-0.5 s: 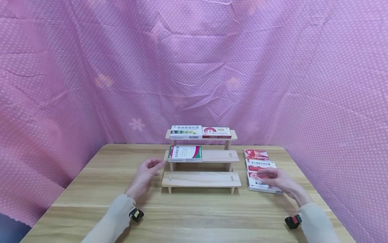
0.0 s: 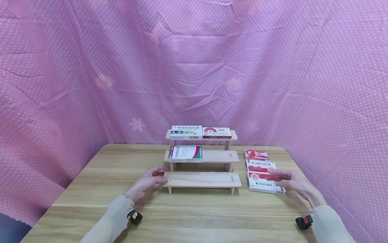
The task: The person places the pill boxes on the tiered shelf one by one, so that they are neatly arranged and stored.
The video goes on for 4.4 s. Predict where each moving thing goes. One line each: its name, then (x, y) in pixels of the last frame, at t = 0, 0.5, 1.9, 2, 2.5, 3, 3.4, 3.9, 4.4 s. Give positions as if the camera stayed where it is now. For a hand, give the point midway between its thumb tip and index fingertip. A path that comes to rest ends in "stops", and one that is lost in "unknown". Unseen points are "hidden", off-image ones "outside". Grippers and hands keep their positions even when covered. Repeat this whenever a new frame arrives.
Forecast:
white and red pill box: (266, 182) (265, 182) (262, 185) (262, 185) (261, 185) (264, 172) (264, 166) (250, 160) (238, 158)
right hand: (269, 178) (272, 180) (269, 186) (269, 187) (268, 187) (274, 176) (273, 170) (260, 165) (249, 161)

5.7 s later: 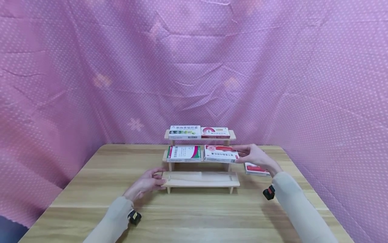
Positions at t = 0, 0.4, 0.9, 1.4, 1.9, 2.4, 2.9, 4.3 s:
right hand: (231, 155) (228, 154) (227, 154) (228, 153) (228, 153) (235, 152) (243, 158) (264, 164)

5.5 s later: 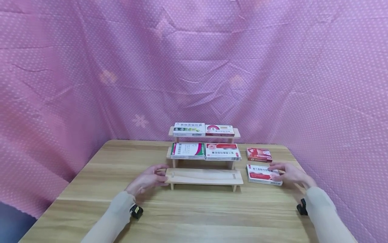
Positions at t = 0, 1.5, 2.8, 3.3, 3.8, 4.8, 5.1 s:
white and red pill box: (264, 174) (260, 177) (230, 178) (221, 178) (211, 177) (192, 175) (188, 175)
right hand: (266, 175) (267, 178) (238, 177) (228, 178) (218, 178) (199, 177) (194, 177)

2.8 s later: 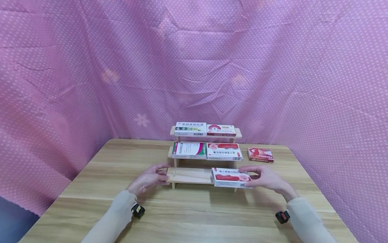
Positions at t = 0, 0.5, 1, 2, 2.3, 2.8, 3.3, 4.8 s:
white and red pill box: (232, 178) (222, 177) (212, 177) (193, 175) (189, 174) stops
right hand: (239, 177) (229, 178) (219, 178) (200, 177) (195, 176) (193, 175) (192, 175) (205, 173)

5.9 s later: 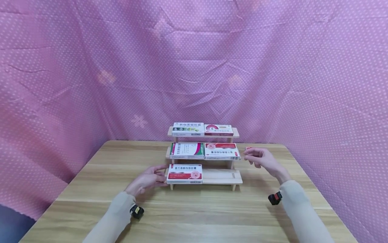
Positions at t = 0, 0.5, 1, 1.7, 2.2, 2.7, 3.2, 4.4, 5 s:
small red pill box: (255, 153) (255, 153) (258, 154) (256, 158) (257, 162) (256, 164) (256, 167) (247, 177) (234, 176)
right hand: (242, 156) (252, 153) (260, 157) (260, 161) (258, 161) (257, 168) (258, 170) (252, 179) (239, 178)

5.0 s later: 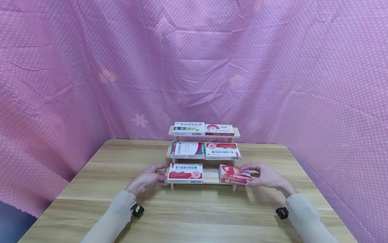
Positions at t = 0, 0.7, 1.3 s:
small red pill box: (235, 175) (226, 175) (223, 175)
right hand: (240, 178) (231, 178) (229, 177)

